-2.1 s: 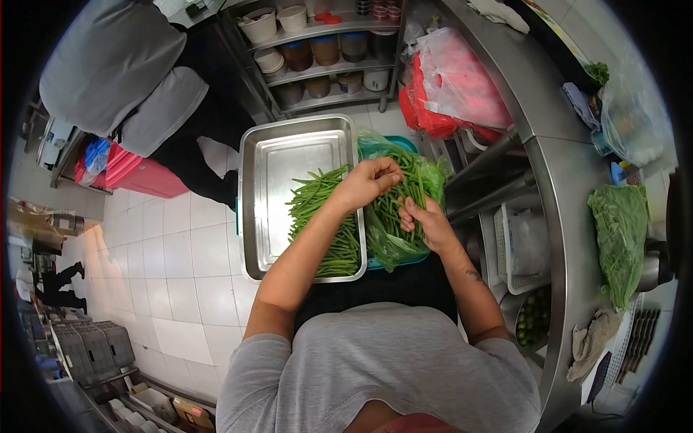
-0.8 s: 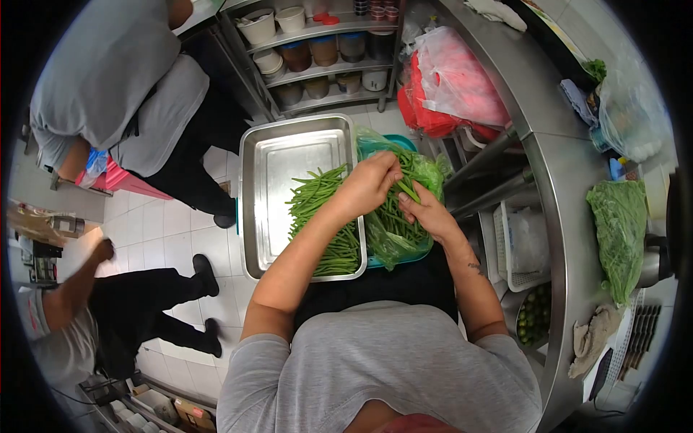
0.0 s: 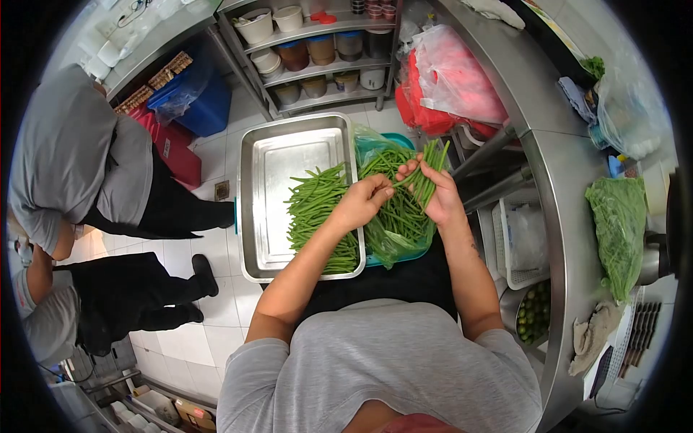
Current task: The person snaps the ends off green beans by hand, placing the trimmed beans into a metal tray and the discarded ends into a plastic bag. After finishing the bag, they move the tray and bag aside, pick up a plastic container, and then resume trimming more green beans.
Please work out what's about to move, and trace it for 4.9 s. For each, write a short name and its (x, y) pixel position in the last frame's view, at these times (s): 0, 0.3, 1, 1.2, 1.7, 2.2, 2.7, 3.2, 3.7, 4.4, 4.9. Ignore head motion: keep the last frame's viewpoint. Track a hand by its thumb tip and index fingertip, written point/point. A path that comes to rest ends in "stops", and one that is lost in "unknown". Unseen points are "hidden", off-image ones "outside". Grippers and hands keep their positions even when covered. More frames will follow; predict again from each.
bunch of green beans: (429, 173) (422, 173) (420, 175) (418, 177) (417, 175) (417, 172) (426, 171) (425, 171) (430, 173) (426, 170) (414, 171)
left hand: (391, 190)/(388, 194) (384, 177)/(381, 180) (402, 186)/(401, 177) (399, 184)/(399, 175) (396, 189)/(393, 186) (390, 182)/(385, 179) (391, 185)/(390, 174) (390, 180)/(394, 173) (392, 184)/(389, 190) (390, 182)/(394, 191) (392, 182)/(387, 187)
right hand: (424, 163)/(419, 157) (417, 165)/(410, 160) (416, 162)/(409, 157) (414, 163)/(407, 160) (418, 161)/(409, 159) (415, 162)/(407, 158) (427, 156)/(416, 154) (424, 160)/(416, 158) (433, 156)/(420, 156) (429, 154)/(417, 153) (404, 164)/(398, 163)

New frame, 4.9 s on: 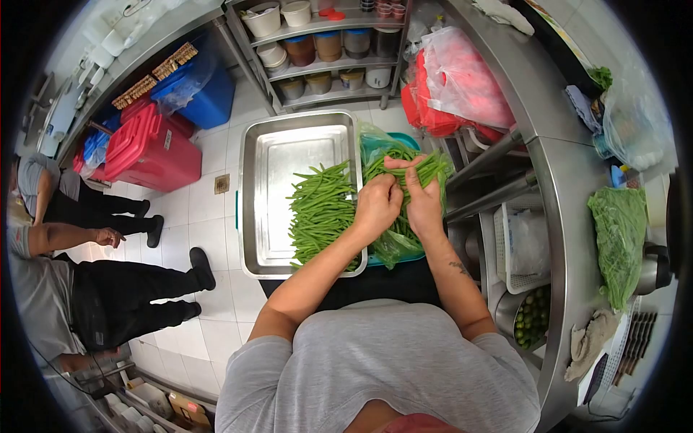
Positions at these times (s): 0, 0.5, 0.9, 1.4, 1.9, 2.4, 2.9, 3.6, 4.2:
bunch of green beans: (421, 172) (431, 174) (428, 173) (423, 174) (428, 169) (436, 167) (434, 178) (407, 185) (317, 155)
left hand: (398, 182)/(392, 187) (398, 191)/(395, 190) (406, 195)/(403, 193) (392, 183)/(393, 187) (408, 194)/(408, 192) (412, 205)/(407, 200) (406, 194)/(403, 198) (386, 191)/(381, 187) (321, 202)/(327, 194)
right hand: (411, 165)/(405, 163) (440, 157)/(430, 157) (435, 157)/(424, 156) (424, 161)/(411, 157) (433, 154)/(422, 153) (439, 150)/(429, 153) (428, 166)/(423, 168) (402, 201)/(412, 170) (309, 171)/(312, 149)

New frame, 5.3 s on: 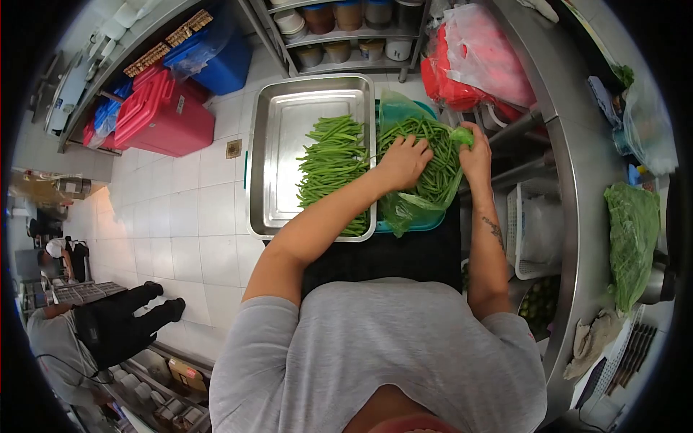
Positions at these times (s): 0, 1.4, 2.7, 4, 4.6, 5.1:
bunch of green beans: hidden hidden (432, 184) (415, 159) (427, 153) (438, 143)
left hand: (415, 167)/(426, 153) (407, 126)/(412, 119) (389, 139)/(393, 140) (407, 165)/(409, 152) (398, 138)/(403, 131) (417, 141)/(423, 137)
right hand: (465, 146)/(465, 124) (469, 146)/(474, 131) (441, 170)/(438, 170) (426, 143)/(403, 141) (421, 147)/(417, 144) (426, 145)/(426, 149)

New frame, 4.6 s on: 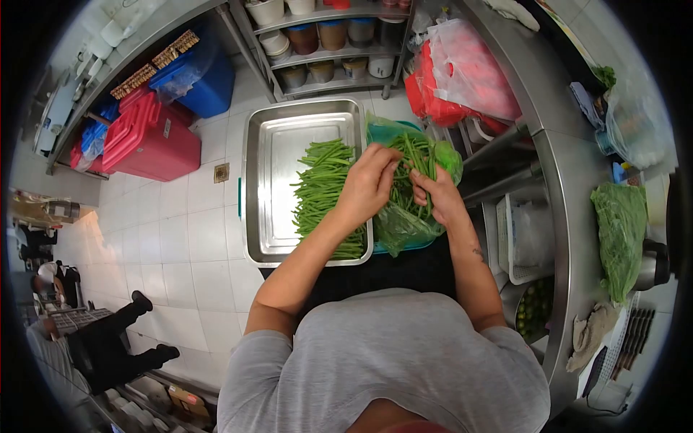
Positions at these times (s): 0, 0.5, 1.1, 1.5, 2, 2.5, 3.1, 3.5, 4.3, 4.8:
bunch of green beans: (421, 175) (430, 165) (433, 176) (439, 186) (436, 187) (435, 180) (434, 189) (430, 188) (431, 180) (429, 170)
left hand: (394, 164)/(399, 157) (410, 164)/(416, 160) (419, 174)/(418, 170) (407, 156)/(402, 155) (415, 179)/(419, 174) (422, 170)/(422, 168) (409, 155)/(406, 159) (417, 167)/(412, 168) (409, 160)/(409, 166) (426, 161)/(422, 156)
right hand: (415, 171)/(411, 167) (419, 167)/(419, 171) (425, 180)/(427, 189) (435, 186)/(434, 194) (431, 190)/(432, 182) (430, 182)/(432, 173) (431, 191)/(424, 192) (422, 183)/(412, 182) (425, 176)/(418, 178) (429, 177)/(432, 163)

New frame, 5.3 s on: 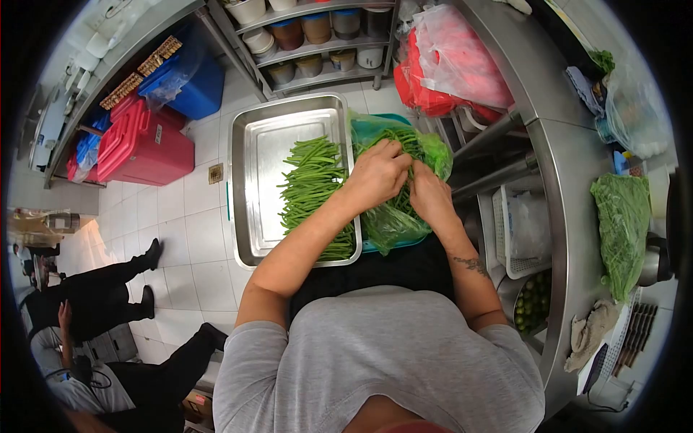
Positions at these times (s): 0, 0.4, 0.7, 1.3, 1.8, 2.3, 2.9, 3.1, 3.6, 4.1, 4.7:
bunch of green beans: (413, 172) (409, 167) (405, 170) (409, 171) (407, 175) (417, 167) (419, 163) (424, 160) (435, 163) (441, 156) (433, 156)
left hand: (404, 170)/(404, 164) (402, 163)/(398, 157) (397, 165)/(396, 158) (397, 171)/(398, 162) (394, 171)/(396, 164) (374, 132)/(375, 136) (412, 145)/(408, 138) (418, 151)/(412, 145) (382, 134)/(381, 142) (417, 172)/(416, 161) (384, 147)/(388, 151)
right hand: (414, 180)/(417, 173) (412, 175)/(416, 168) (402, 177)/(411, 164) (410, 183)/(413, 175) (410, 185)/(414, 179) (405, 167)/(405, 166) (404, 167)/(408, 161) (414, 164)/(421, 150) (438, 147)/(430, 143) (440, 143)/(433, 143) (432, 142)/(420, 143)

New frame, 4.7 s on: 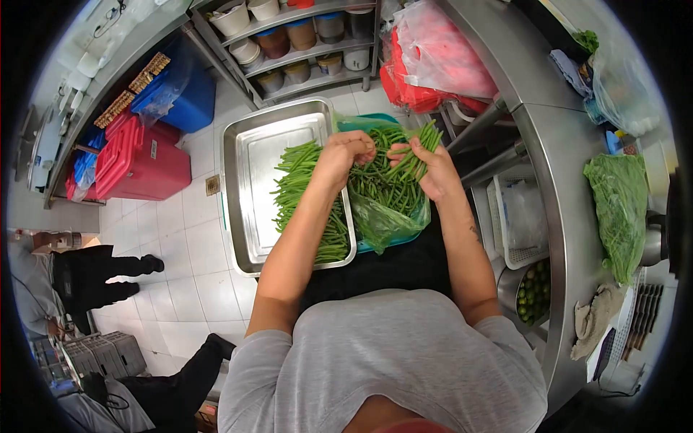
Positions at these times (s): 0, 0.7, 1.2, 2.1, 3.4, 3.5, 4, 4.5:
bunch of green beans: (419, 152) (411, 150) (417, 148) (412, 157) (414, 146) (411, 147) (404, 152) (395, 156)
left hand: (369, 146)/(373, 150) (377, 162)/(375, 162) (389, 171)/(387, 178) (399, 194)/(399, 191) (378, 172)/(377, 175) (388, 172)/(388, 173) (379, 179)/(374, 181) (390, 177)/(385, 187)
right hand: (416, 137)/(405, 140) (400, 144)/(393, 149) (417, 135)/(400, 142) (411, 140)/(403, 145) (419, 132)/(402, 134) (416, 133)/(398, 135) (413, 137)/(398, 138) (405, 142)/(392, 143)

